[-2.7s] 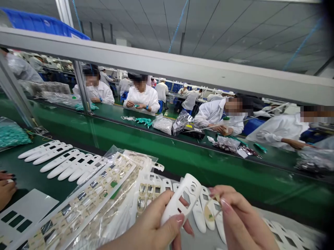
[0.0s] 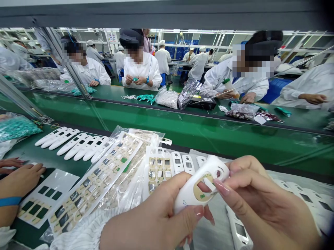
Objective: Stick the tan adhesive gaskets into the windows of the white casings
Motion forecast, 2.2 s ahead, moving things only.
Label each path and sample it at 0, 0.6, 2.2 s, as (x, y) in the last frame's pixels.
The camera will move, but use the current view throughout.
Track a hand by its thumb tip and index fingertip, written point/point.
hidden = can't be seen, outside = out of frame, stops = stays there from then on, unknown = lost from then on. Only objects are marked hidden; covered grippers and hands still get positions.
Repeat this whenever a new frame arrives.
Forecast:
left hand: (205, 207)/(206, 207) (211, 204)/(213, 198) unknown

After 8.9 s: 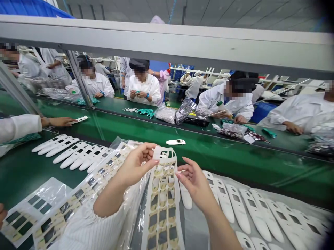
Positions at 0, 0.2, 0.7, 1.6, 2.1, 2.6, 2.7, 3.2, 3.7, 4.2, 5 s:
sheet of tan gaskets: (163, 201) (171, 200) (173, 209) (172, 209) (169, 208) (148, 199) (145, 198) (146, 194) (176, 174) (189, 204) (203, 218)
tan adhesive gasket: hidden hidden hidden (192, 183) (184, 175) (191, 169) (190, 168) (191, 158) (218, 148) (255, 157) (225, 192)
white casing: hidden hidden hidden hidden hidden (202, 192) (202, 192) (190, 174) (196, 192) (186, 178) (195, 187)
left hand: (160, 158)/(160, 149) (164, 157)/(163, 153) (175, 172)/(175, 180) (171, 176)/(171, 188) (165, 167)/(159, 183) (144, 146)/(142, 153) (142, 145)/(140, 151) (146, 148)/(146, 153) (172, 174)/(185, 174) (195, 187)/(197, 189) (202, 201)/(206, 212)
right hand: (178, 170)/(182, 158) (186, 170)/(187, 165) (193, 177)/(197, 169) (202, 179)/(205, 177) (192, 186)/(190, 188) (197, 170)/(198, 172) (189, 170)/(190, 166) (183, 172)/(187, 162) (201, 170)/(226, 152) (216, 178)/(260, 162) (234, 190)/(241, 195)

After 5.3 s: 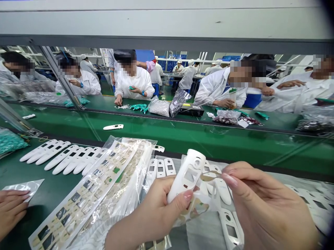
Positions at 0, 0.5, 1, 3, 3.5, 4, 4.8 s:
sheet of tan gaskets: (198, 205) (197, 209) (201, 217) (200, 221) (200, 220) (200, 225) (194, 196)
tan adhesive gasket: (211, 175) (197, 183) (197, 181) hidden (193, 185) (192, 185) (184, 185)
white casing: (186, 177) (187, 179) (190, 182) (188, 178) (189, 179) hidden (164, 198)
left hand: (195, 189)/(199, 205) (195, 192)/(198, 198) (197, 197)/(199, 208) (198, 203)/(201, 213) (199, 201)/(202, 223) (196, 200)/(201, 211) (191, 191)/(189, 202)
right hand: (221, 176)/(229, 177) (212, 179)/(215, 182) (209, 174)/(212, 178) unknown

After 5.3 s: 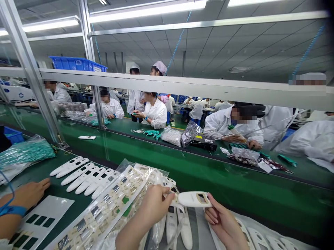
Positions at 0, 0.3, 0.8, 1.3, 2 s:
sheet of tan gaskets: (171, 208) (176, 215) (167, 234) (172, 225) (191, 242)
white casing: (195, 199) (197, 192) (191, 175) (191, 175) hidden
white casing: hidden hidden (217, 236) (221, 218) (178, 202)
left hand: (176, 193)/(175, 203) (171, 197)/(171, 194) (171, 191)/(173, 184) (181, 195)/(185, 192) (192, 210)/(195, 209)
right hand: (209, 194)/(208, 203) (207, 190)/(206, 197) (207, 209)/(210, 207) (218, 199)/(213, 202) (205, 218)/(208, 201)

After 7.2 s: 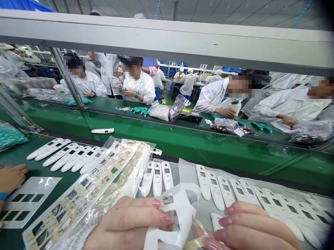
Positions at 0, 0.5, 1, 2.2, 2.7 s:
sheet of tan gaskets: hidden (170, 210) (176, 213) (171, 238) (170, 238)
white casing: hidden (128, 185) (165, 175) (180, 188) (181, 187)

